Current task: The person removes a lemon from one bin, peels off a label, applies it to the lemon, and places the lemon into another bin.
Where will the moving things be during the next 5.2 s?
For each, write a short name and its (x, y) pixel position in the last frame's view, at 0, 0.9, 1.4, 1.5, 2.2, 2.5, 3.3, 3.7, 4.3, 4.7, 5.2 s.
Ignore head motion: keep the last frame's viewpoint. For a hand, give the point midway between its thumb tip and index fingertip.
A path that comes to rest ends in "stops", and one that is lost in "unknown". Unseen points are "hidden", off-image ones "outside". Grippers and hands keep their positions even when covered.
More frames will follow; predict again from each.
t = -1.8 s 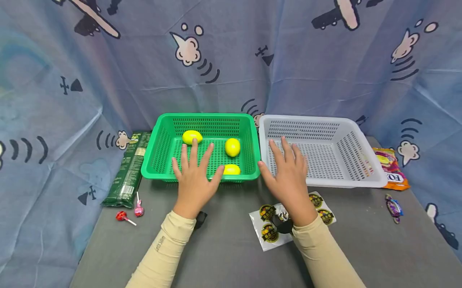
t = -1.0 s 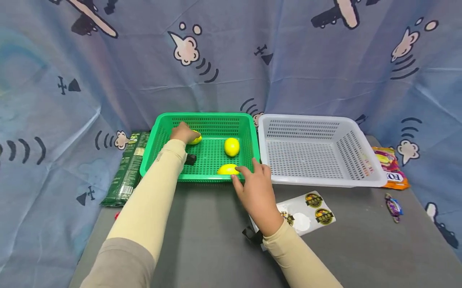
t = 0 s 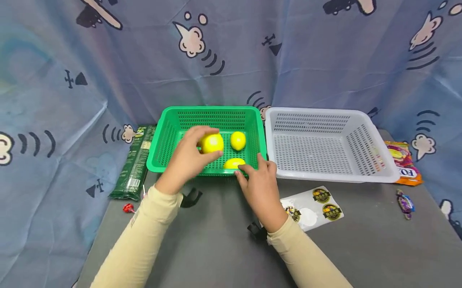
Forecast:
yellow lemon: (212, 144) (226, 204) (231, 198) (231, 198) (231, 198) (231, 198) (238, 198) (239, 199) (241, 200) (236, 203) (236, 204)
white sticker sheet: (302, 213) (302, 213) (301, 215) (301, 215) (305, 220) (300, 222) stops
round black and gold label: (273, 208) (273, 208) (273, 208) (273, 208) (281, 213) (291, 204) (242, 196) (243, 199) (242, 202) (238, 206) (237, 203)
left hand: (228, 143) (250, 203) (282, 211) (282, 211) (287, 210) (277, 205) (249, 198) (245, 190) (245, 190) (243, 192) (244, 189)
right hand: (246, 170) (268, 173) (297, 212) (298, 212) (293, 208) (307, 209) (258, 197) (258, 199) (260, 201) (267, 193) (240, 191)

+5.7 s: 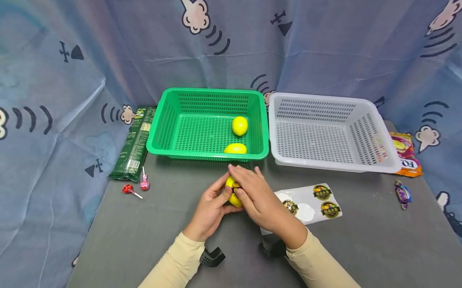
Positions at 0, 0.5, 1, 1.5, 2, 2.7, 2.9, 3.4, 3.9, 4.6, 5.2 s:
yellow lemon: (234, 192) (232, 189) (226, 180) (297, 124) (315, 128) (314, 143) stops
yellow lemon: (240, 126) (240, 126) (240, 126) (240, 126) (240, 126) (240, 126) (240, 126) (240, 127) (238, 108) (230, 192) (228, 191)
round black and gold label: (237, 188) (231, 184) (221, 175) (299, 122) (303, 128) (311, 139) stops
left hand: (239, 178) (231, 174) (235, 166) (313, 120) (321, 134) (240, 177) (235, 151) (257, 114) (252, 112) (247, 189) (277, 218)
right hand: (239, 180) (240, 190) (321, 158) (320, 160) (322, 161) (256, 152) (250, 157) (251, 157) (250, 157) (250, 157) (282, 198)

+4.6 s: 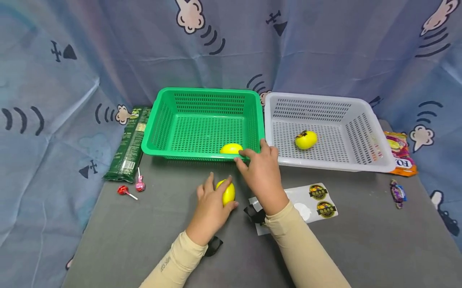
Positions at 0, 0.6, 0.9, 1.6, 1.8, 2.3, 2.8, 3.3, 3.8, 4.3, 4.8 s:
yellow lemon: (226, 193) (224, 192) (224, 192) (224, 192) (224, 192) (232, 184) (240, 179) (240, 182) (240, 188) (242, 185) (233, 182)
round black and gold label: (269, 220) (269, 220) (269, 220) (271, 212) (273, 210) (255, 191) (245, 180) (242, 185) (243, 185) (244, 184) (232, 178)
left hand: (244, 189) (273, 219) (276, 219) (275, 208) (262, 197) (248, 184) (247, 170) (243, 171) stops
right hand: (247, 157) (278, 198) (283, 206) (286, 212) (289, 212) (270, 192) (258, 180) (262, 175) (245, 178) stops

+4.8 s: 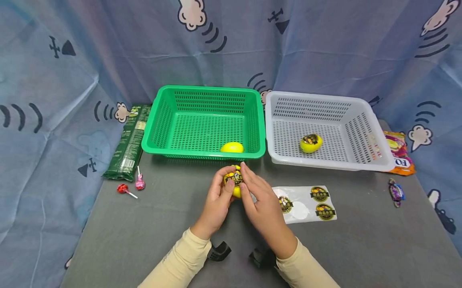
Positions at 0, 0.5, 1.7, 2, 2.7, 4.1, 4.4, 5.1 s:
yellow lemon: (235, 182) (234, 178) (285, 140) (300, 139) (290, 124) stops
yellow lemon: (232, 148) (232, 148) (232, 148) (232, 148) (232, 148) (232, 132) (229, 135) (222, 189)
round black and gold label: (234, 178) (234, 177) (290, 136) hidden hidden (287, 119) stops
left hand: (243, 173) (241, 172) (301, 134) (318, 131) (233, 171) (246, 132) (241, 132) (234, 181)
right hand: (248, 176) (251, 176) (314, 160) (314, 161) (296, 149) (247, 156) stops

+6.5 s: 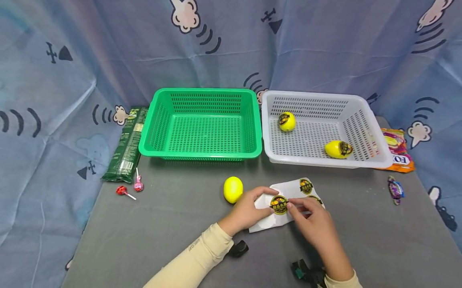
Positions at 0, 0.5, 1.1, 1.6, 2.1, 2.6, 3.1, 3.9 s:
yellow lemon: (233, 190) (233, 190) (239, 186) (245, 189) (239, 187) (245, 192) (240, 190) (235, 189)
round black and gold label: (279, 205) (286, 208) (265, 197) (248, 192) (241, 186) (247, 192) (241, 187) (234, 185)
left hand: (283, 201) (268, 196) (251, 186) (249, 181) (242, 178) stops
right hand: (295, 202) (302, 207) (283, 197) (265, 191) (260, 178) (246, 187) (249, 180) (245, 180)

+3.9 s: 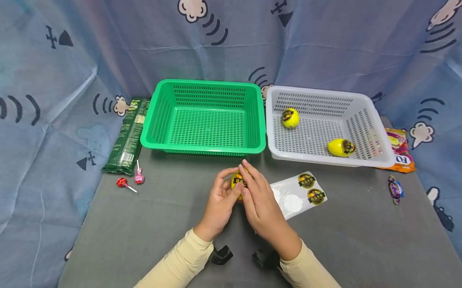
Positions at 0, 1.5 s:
yellow lemon: (239, 186) (301, 128)
round black and gold label: (239, 182) (300, 128)
left hand: (249, 177) (317, 123)
right hand: (249, 177) (318, 157)

